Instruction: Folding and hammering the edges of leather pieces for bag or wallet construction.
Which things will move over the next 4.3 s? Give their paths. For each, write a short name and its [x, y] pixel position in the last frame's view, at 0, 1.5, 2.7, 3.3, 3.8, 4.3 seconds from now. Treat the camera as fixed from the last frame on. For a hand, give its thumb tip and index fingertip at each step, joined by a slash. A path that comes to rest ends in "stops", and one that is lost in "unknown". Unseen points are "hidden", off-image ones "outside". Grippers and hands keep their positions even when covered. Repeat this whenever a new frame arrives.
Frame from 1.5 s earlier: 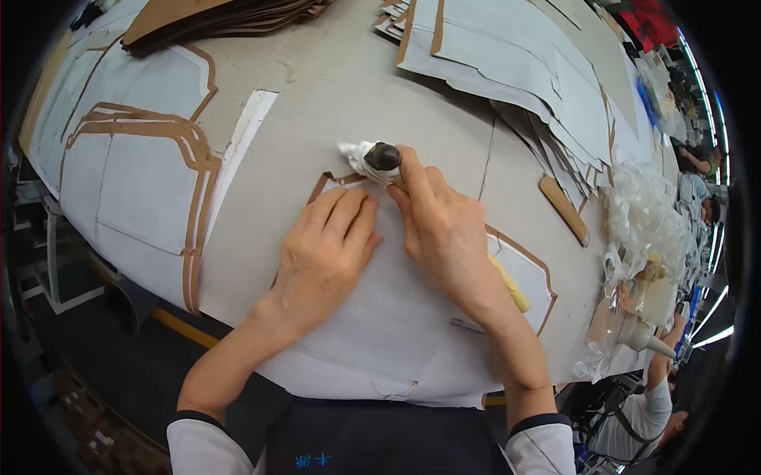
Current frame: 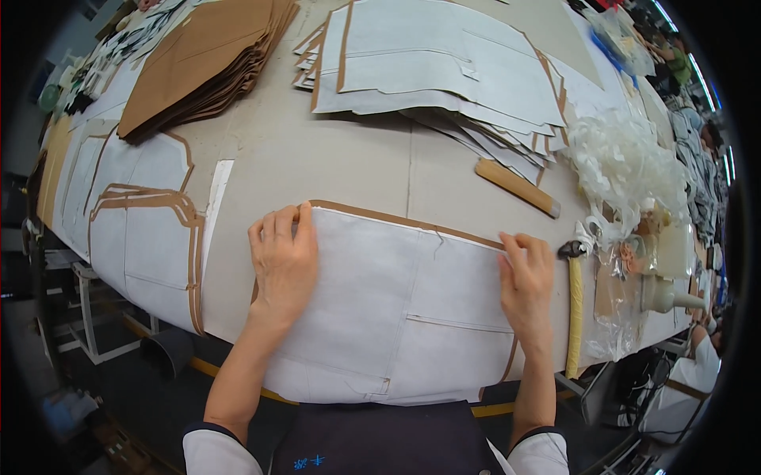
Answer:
brown leather panel with white lining: [392, 303] [368, 324] [361, 242] [171, 50] [203, 56] [198, 60]
left hand: [309, 231]/[308, 204] [125, 253]/[115, 241] [255, 271]/[246, 250] [99, 122]/[98, 114] [133, 115]/[133, 114] [129, 134]/[128, 126]
right hand: [503, 263]/[505, 235] [610, 313]/[624, 301] [518, 282]/[527, 264] outside [272, 25]/[278, 16] [434, 82]/[425, 71]

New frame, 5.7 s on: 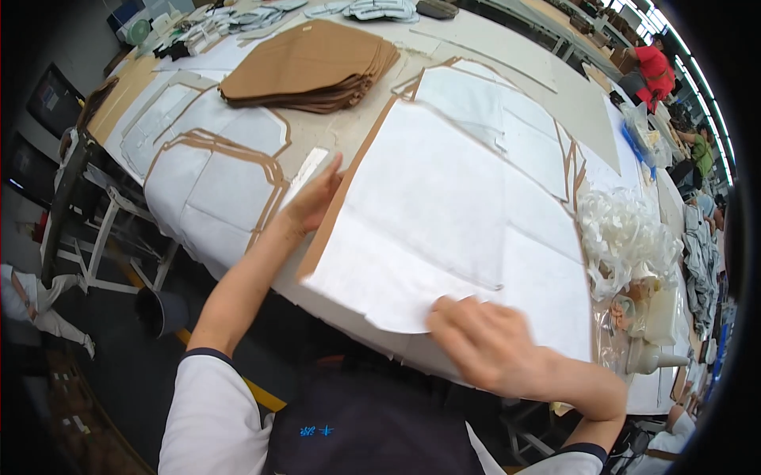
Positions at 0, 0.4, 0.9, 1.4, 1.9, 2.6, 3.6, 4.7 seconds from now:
brown leather panel with white lining: [458, 237] [430, 271] [436, 269] [433, 270] [433, 270] [420, 272] [420, 263] [419, 260]
left hand: [335, 154]/[376, 175] [342, 193]/[355, 197] [361, 182]/[364, 173] [292, 255]/[299, 243] [280, 252]/[286, 250] [297, 281]/[293, 265] [314, 283]/[313, 281] [314, 276]/[307, 282]
right hand: [446, 343]/[434, 318] [393, 353]/[392, 337] [501, 326]/[503, 321] [541, 344]/[541, 336] [540, 356]/[536, 343] [502, 341]/[501, 333] [320, 275]/[309, 267] [320, 269]/[309, 263]

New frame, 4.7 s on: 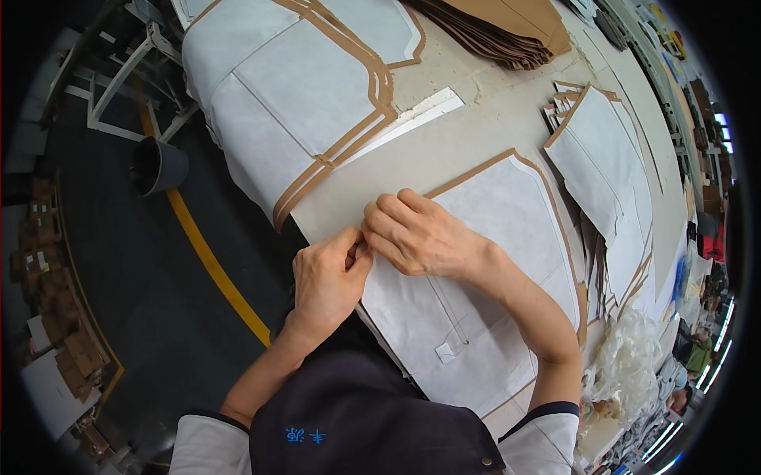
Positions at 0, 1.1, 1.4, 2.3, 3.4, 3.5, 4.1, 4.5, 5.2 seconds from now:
left hand: [372, 247]/[359, 251] [348, 253]/[341, 228] [359, 243]/[366, 227] [354, 244]/[357, 231] [341, 259]/[359, 239] [340, 260]/[358, 240] [336, 261]/[351, 242] [336, 259]/[350, 242] [330, 263]/[345, 245]
right hand: [383, 242]/[375, 230] [405, 261]/[398, 237] [391, 274]/[380, 238] [400, 270]/[393, 230] [401, 268]/[387, 230] [399, 269]/[385, 231] [389, 268]/[374, 237] [384, 269]/[369, 239] [380, 277]/[362, 246]

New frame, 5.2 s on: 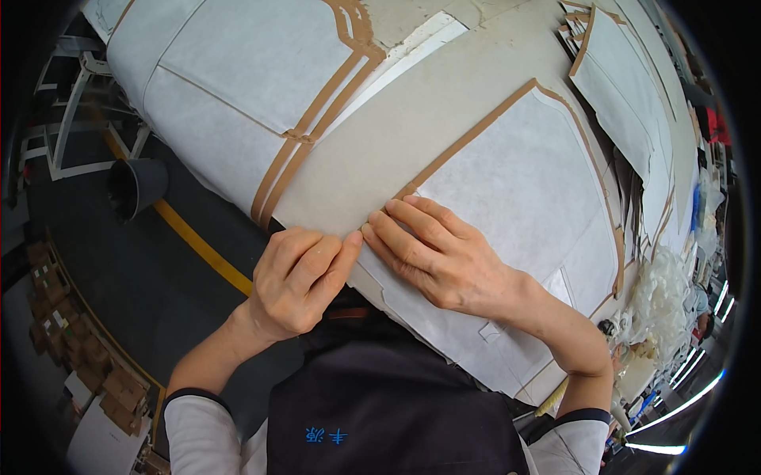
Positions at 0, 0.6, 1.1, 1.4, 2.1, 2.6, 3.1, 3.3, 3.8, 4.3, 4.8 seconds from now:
left hand: [338, 259]/[352, 237] [339, 272]/[353, 257] [334, 265]/[348, 251] [334, 269]/[347, 251] [337, 266]/[347, 235] [340, 267]/[350, 246] [338, 264]/[346, 243] [339, 261]/[345, 236] [353, 258]/[354, 231] [352, 254]/[354, 223] [351, 252]/[357, 221]
right hand: [402, 261]/[373, 231] [398, 260]/[368, 234] [397, 264]/[360, 235] [398, 264]/[357, 236] [401, 267]/[351, 249] [402, 263]/[372, 228] [389, 263]/[361, 230] [388, 261]/[359, 226] [398, 258]/[380, 216] [394, 250]/[376, 205] [399, 246]/[388, 203]

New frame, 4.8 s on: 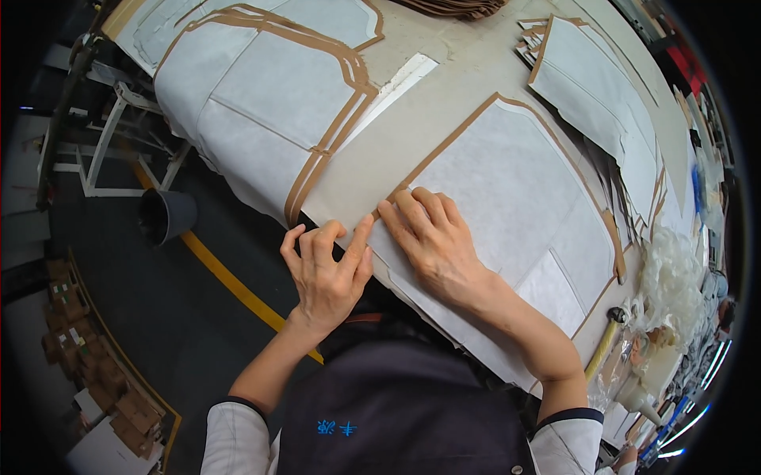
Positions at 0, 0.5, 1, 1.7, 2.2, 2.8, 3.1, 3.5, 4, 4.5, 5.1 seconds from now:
hammer with yellow wrapped handle: [602, 349] [604, 350] [622, 310] [570, 256] stops
left hand: [364, 249]/[367, 220] [351, 242]/[353, 218] [352, 257]/[361, 237] [363, 252]/[350, 228] [365, 238]/[364, 225] [364, 227]/[367, 221] [350, 223]/[343, 214] [363, 220]/[360, 218] [365, 215]/[363, 209] [379, 201]/[375, 201] [380, 202]/[377, 202]
right hand: [402, 240]/[389, 203] [615, 319]/[627, 308] [608, 320]/[622, 310] [575, 269]/[585, 247] [416, 260]/[395, 227] [405, 255]/[399, 236] [407, 259]/[393, 230] [401, 262]/[380, 231] [402, 263]/[380, 234] [414, 251]/[395, 220] [415, 255]/[400, 216]

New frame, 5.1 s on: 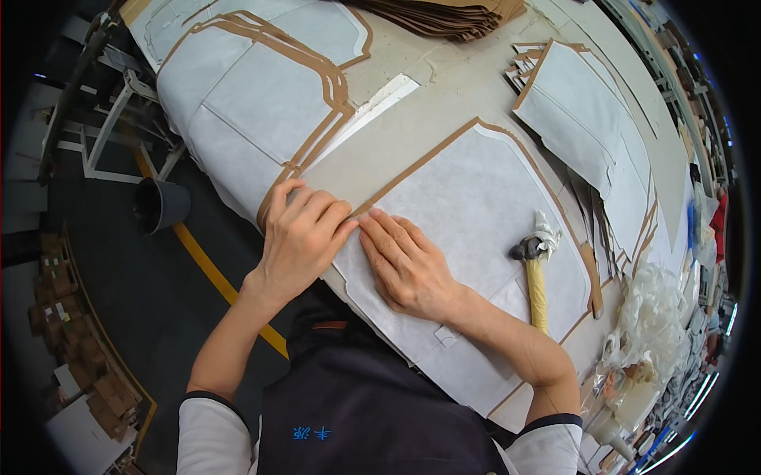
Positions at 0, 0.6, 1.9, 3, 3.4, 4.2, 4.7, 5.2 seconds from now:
left hand: [347, 217]/[343, 218] [350, 208]/[345, 211] [325, 234]/[322, 232] [331, 245]/[336, 237] [332, 247]/[337, 240] [337, 248]/[343, 232] [331, 248]/[337, 231] [326, 248]/[334, 235]
right hand: [378, 272]/[365, 232] [380, 275]/[365, 229] [367, 270]/[339, 237] [389, 250]/[369, 217] [385, 252]/[365, 220] [381, 252]/[368, 220] stops

